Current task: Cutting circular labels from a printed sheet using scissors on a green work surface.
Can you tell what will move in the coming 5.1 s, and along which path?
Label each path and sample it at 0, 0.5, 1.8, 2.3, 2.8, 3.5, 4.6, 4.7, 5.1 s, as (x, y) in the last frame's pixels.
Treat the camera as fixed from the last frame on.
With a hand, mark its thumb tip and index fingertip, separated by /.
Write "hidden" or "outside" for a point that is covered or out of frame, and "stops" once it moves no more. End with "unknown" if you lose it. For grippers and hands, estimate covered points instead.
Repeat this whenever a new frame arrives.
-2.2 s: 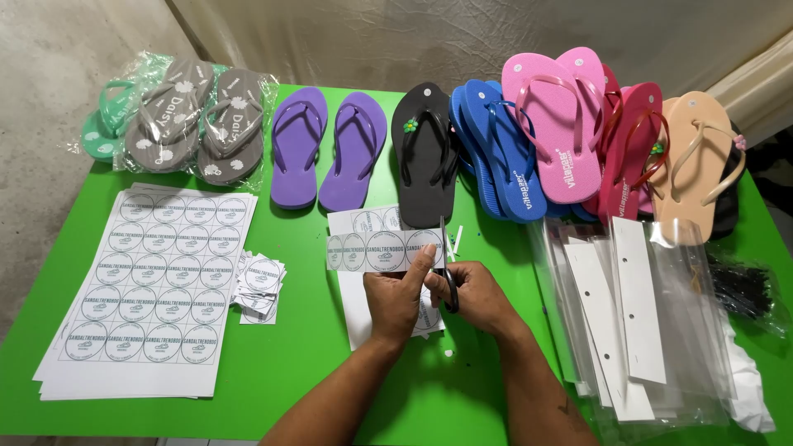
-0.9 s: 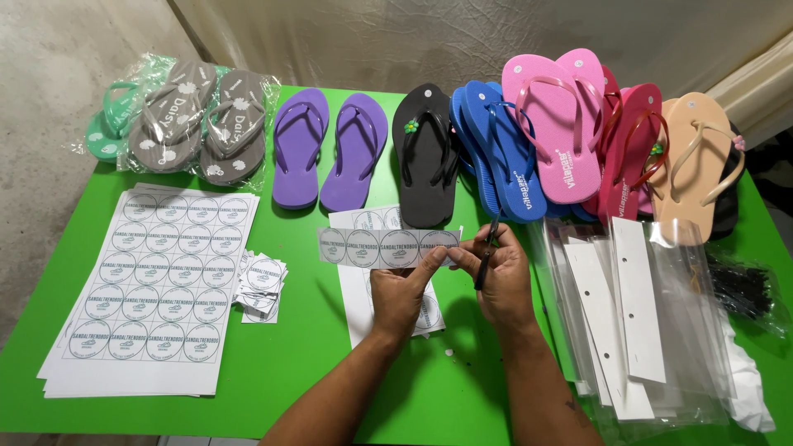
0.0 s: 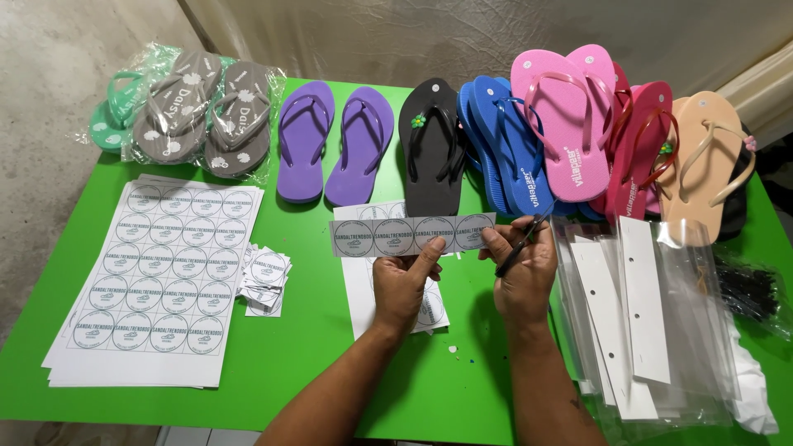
black-handled scissors: (520, 243) (487, 244) (448, 284) (449, 277) stops
strip of printed round labels: (414, 235) (374, 214) (403, 226) (406, 229) (407, 230) (405, 229) (400, 227) stops
left hand: (441, 244)/(437, 249) (401, 219)/(399, 227) (426, 234)/(420, 228) (435, 237)/(431, 236) stops
right hand: (491, 228)/(516, 222) (457, 244)/(456, 233) (427, 288)/(435, 311) (428, 282)/(444, 305) (422, 280)/(442, 305) stops

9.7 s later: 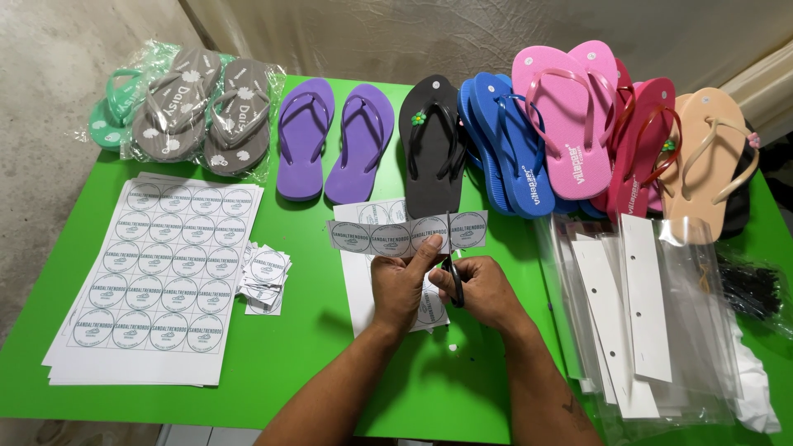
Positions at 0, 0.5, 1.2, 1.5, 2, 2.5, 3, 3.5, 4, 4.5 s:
black-handled scissors: (452, 269) (451, 269) (442, 287) (448, 297) (521, 238) (501, 243) (536, 233) (518, 225) stops
strip of printed round labels: (409, 237) (409, 238) (406, 234) (362, 219) (398, 231) (410, 236) (474, 194) (452, 196) stops
single square-cut label: hidden hidden hidden hidden hidden (475, 268) (474, 258) (451, 236) (332, 228) (270, 266)
left hand: (443, 239)/(435, 229) (444, 237)/(435, 227) (438, 239)/(432, 235) (407, 223)/(393, 217) (441, 239)/(425, 225) (471, 256)/(461, 249) (465, 260)/(444, 245) (448, 243)/(433, 231) (330, 240)/(314, 227) (264, 275)/(248, 262)
right hand: (429, 272)/(443, 298) (426, 273)/(440, 300) (416, 292)/(437, 313) (421, 321)/(433, 318) (489, 227)/(505, 218) (462, 239)/(492, 221) (513, 215)/(542, 220) (493, 215)/(524, 215) stops

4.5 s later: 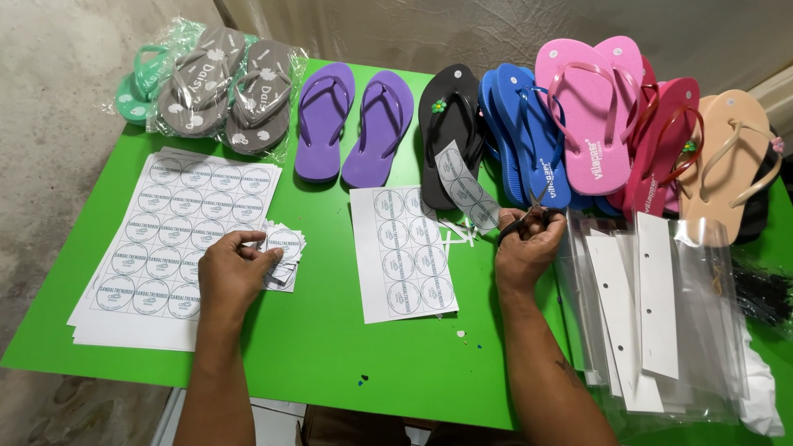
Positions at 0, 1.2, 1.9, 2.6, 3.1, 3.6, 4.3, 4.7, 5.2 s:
black-handled scissors: (530, 217) (504, 229) (511, 226) (505, 226) (463, 248) (466, 251) (451, 267) (454, 261) (454, 260)
strip of printed round labels: (465, 187) (423, 199) (430, 206) (416, 196) (401, 190) (401, 190) (419, 203) (431, 212) (433, 212)
left hand: (278, 254)/(263, 240) (424, 203)/(415, 214) (442, 211)/(438, 219) (429, 205)/(426, 217) (415, 200)/(412, 209) (415, 200)/(411, 207) (433, 213)/(430, 225) (449, 221)/(446, 227) (451, 219)/(447, 228)
right hand: (504, 209)/(534, 209) (471, 218)/(498, 210) (479, 216)/(505, 207) (506, 212)/(478, 213) (444, 248)/(439, 253) (464, 241)/(439, 271) (441, 269)/(434, 285) (436, 261)/(441, 287) (437, 262)/(443, 286)

